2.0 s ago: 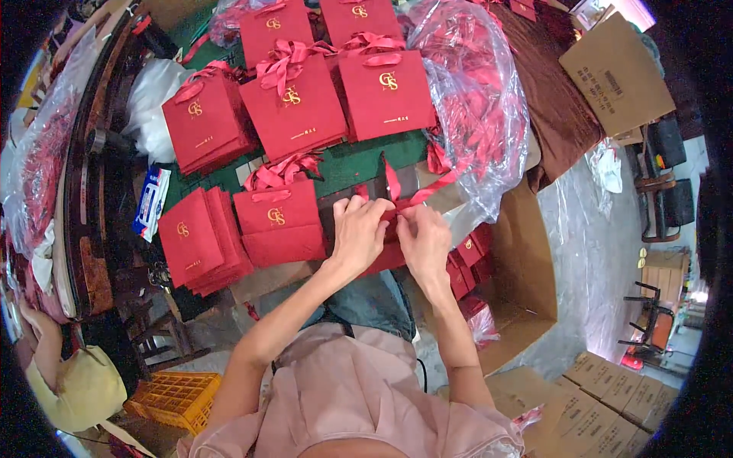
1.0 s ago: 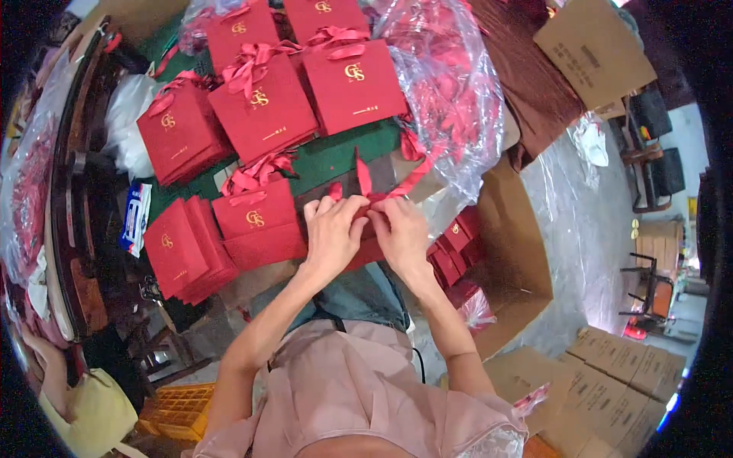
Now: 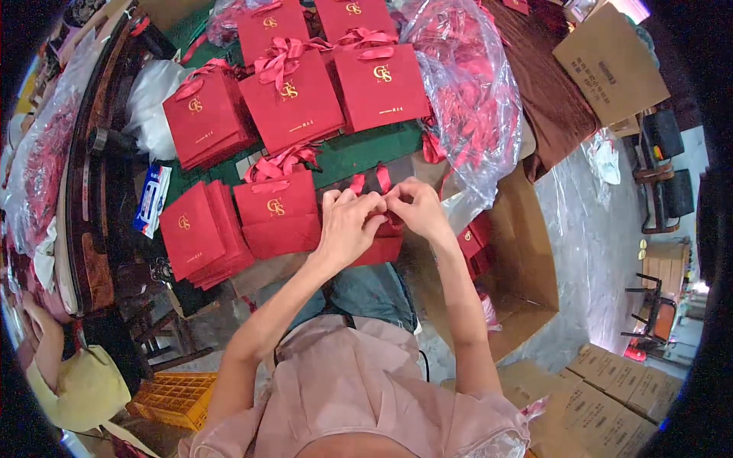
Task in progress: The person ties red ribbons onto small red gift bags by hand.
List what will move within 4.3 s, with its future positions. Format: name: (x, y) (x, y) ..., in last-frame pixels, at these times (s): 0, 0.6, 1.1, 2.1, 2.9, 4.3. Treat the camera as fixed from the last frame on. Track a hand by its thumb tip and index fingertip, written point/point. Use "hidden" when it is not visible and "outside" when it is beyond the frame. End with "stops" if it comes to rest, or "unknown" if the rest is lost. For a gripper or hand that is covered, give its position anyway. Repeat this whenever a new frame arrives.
small red gift bag with gold logo: (376, 237) (372, 228) (359, 214) (371, 215) (370, 228) (370, 230)
red satin ribbon: (389, 208) (395, 198) (389, 189) (392, 195) stops
left hand: (383, 218)/(380, 210) (376, 199)/(369, 191) (396, 213)/(382, 192) (355, 234)/(355, 214) (352, 222)/(353, 199) (359, 223)/(363, 213)
right hand: (387, 200)/(388, 200) (415, 193)/(415, 188) (388, 188)/(389, 188) (366, 239)/(362, 228) (369, 213)/(374, 207) (370, 223)/(377, 218)

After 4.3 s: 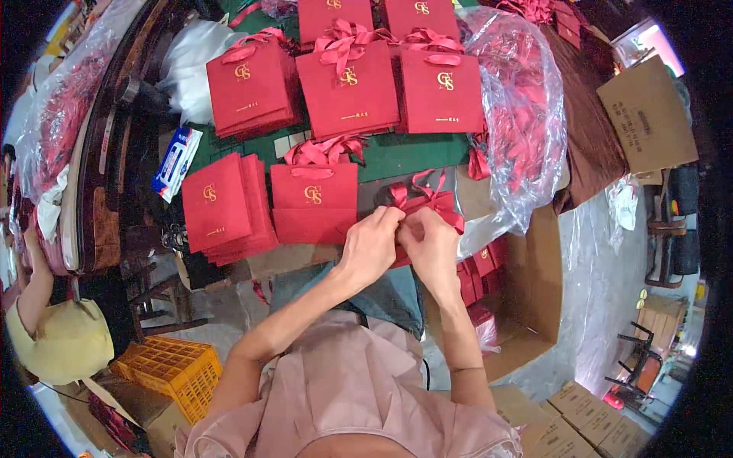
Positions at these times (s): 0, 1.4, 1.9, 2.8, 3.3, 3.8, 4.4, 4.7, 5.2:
small red gift bag with gold logo: (403, 235) (403, 253) (399, 250) (401, 251) (405, 253) (404, 253) (414, 264) (406, 267) (385, 238)
red satin ribbon: (435, 206) (422, 263) (419, 251) (424, 252) (411, 236) (413, 239) (453, 234) (446, 231) (395, 204)
left hand: (393, 225)/(399, 216) (397, 244)/(392, 240) (389, 232)/(383, 225) (399, 212)/(394, 206) (403, 217)/(398, 211) (406, 223)/(401, 217) (401, 280)/(394, 245) (390, 281)/(379, 246) (372, 254)/(353, 212)
right hand: (404, 227)/(412, 223) (403, 204)/(405, 205) (434, 210)/(445, 215) (437, 201)/(450, 207) (420, 217)/(417, 208) (417, 221)/(416, 218) (479, 190)/(473, 191) (467, 189)/(464, 190) (434, 226)/(433, 209)

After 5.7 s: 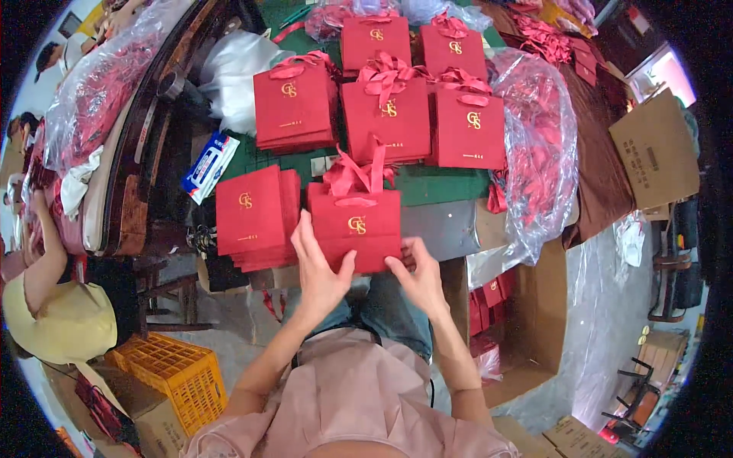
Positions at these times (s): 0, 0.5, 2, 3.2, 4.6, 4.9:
small red gift bag with gold logo: (355, 231) (340, 223) (338, 214) stops
small red gift bag with gold logo: (250, 211) (250, 211) (249, 217) (414, 262) (419, 269) (417, 270)
red satin ribbon: (360, 199) (346, 188) (334, 184) (331, 190) stops
red satin ribbon: hidden hidden hidden (442, 225) (433, 239) (433, 238)
left hand: (352, 252)/(312, 212) (357, 262)/(356, 226) (240, 225)/(209, 209) (393, 254)/(387, 238) (426, 253)/(428, 233) (428, 257)/(431, 235)
right hand: (389, 258)/(398, 245) (388, 252)/(396, 240) (357, 233)/(386, 191) (439, 250)/(443, 247) (449, 259)/(454, 255) (445, 256)/(448, 253)

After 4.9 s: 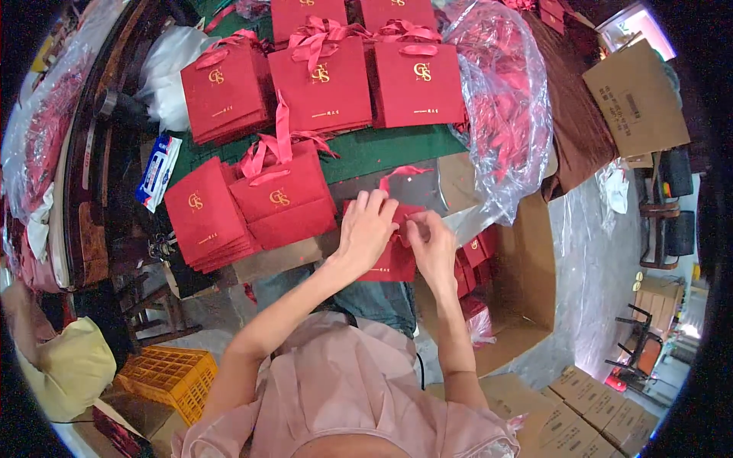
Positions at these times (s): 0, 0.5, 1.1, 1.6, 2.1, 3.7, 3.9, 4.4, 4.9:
small red gift bag with gold logo: (383, 243) (384, 240) (385, 247) (386, 244) (383, 248) (377, 260) stops
red satin ribbon: (396, 206) (395, 202) (401, 214) (407, 211) (405, 198) (377, 234) (378, 235) (380, 241) (380, 243)
left hand: (394, 227)/(393, 204) (392, 224)/(395, 215) (391, 233)/(399, 228) (388, 234)/(397, 229) (392, 237)/(397, 217) (347, 242)/(350, 236) (347, 246)/(349, 238) (351, 237)/(355, 230) (352, 237)/(357, 232)
right hand: (412, 225)/(415, 221) (406, 220)/(412, 218) (409, 221)/(413, 222) (419, 197)/(423, 202) (420, 167)/(430, 172) (362, 250)/(369, 249) (363, 252)/(370, 250) (373, 251)/(379, 250) (370, 249)/(378, 248)

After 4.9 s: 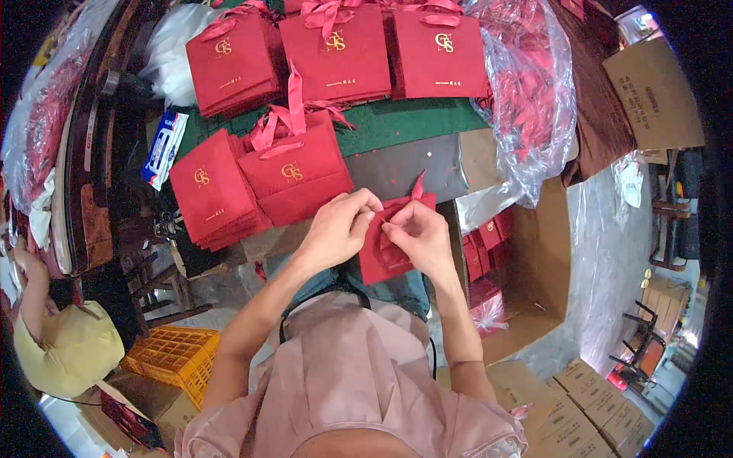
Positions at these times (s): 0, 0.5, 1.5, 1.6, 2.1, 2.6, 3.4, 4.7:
small red gift bag with gold logo: (394, 238) (390, 235) (397, 234) (394, 233) (397, 234) (396, 232) (395, 230) (422, 218)
red satin ribbon: (396, 220) (394, 217) (397, 220) (395, 219) (404, 236) (391, 236) (409, 231) (436, 207)
left hand: (367, 214)/(372, 208) (374, 218)/(381, 214) (377, 226)/(385, 217) (378, 222)/(384, 215) (390, 230)/(392, 223) (383, 218)/(386, 216) (396, 195)/(393, 182) (392, 236)/(382, 196)
right hand: (386, 226)/(394, 226) (389, 226)/(393, 224) (391, 222)/(399, 220) (389, 219)/(398, 218) (405, 211)/(407, 208) (396, 198)/(397, 199) (421, 185)/(427, 180) (460, 178)/(458, 178)

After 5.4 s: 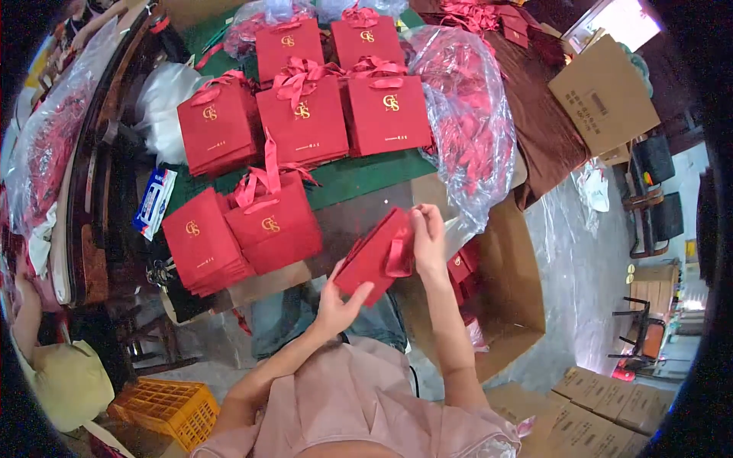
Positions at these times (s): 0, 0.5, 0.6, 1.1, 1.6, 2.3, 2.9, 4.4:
small red gift bag with gold logo: (373, 256) (344, 234) (354, 232) (367, 242) stops
red satin ribbon: (400, 250) (381, 198) (356, 183) (380, 197) (371, 194) stops
bunch of red ribbons: (435, 160) (435, 160) (435, 160) (447, 146) (431, 170) (434, 184) stops
red satin ribbon: hidden hidden hidden hidden hidden (416, 226) (408, 224) (390, 227)
left hand: (371, 286)/(361, 257) (332, 269)/(331, 241) (341, 265)/(348, 232) (367, 277)/(388, 244) (372, 278)/(384, 238) (385, 271)/(387, 238) (394, 255)/(400, 238) (366, 230)/(364, 204)
right hand: (417, 209)/(415, 210) (429, 186)/(432, 178) (444, 187)/(455, 172) (450, 165)/(461, 156) (414, 202)/(424, 191) (422, 232)/(416, 215) (418, 230)/(410, 212) (393, 233)/(397, 230)

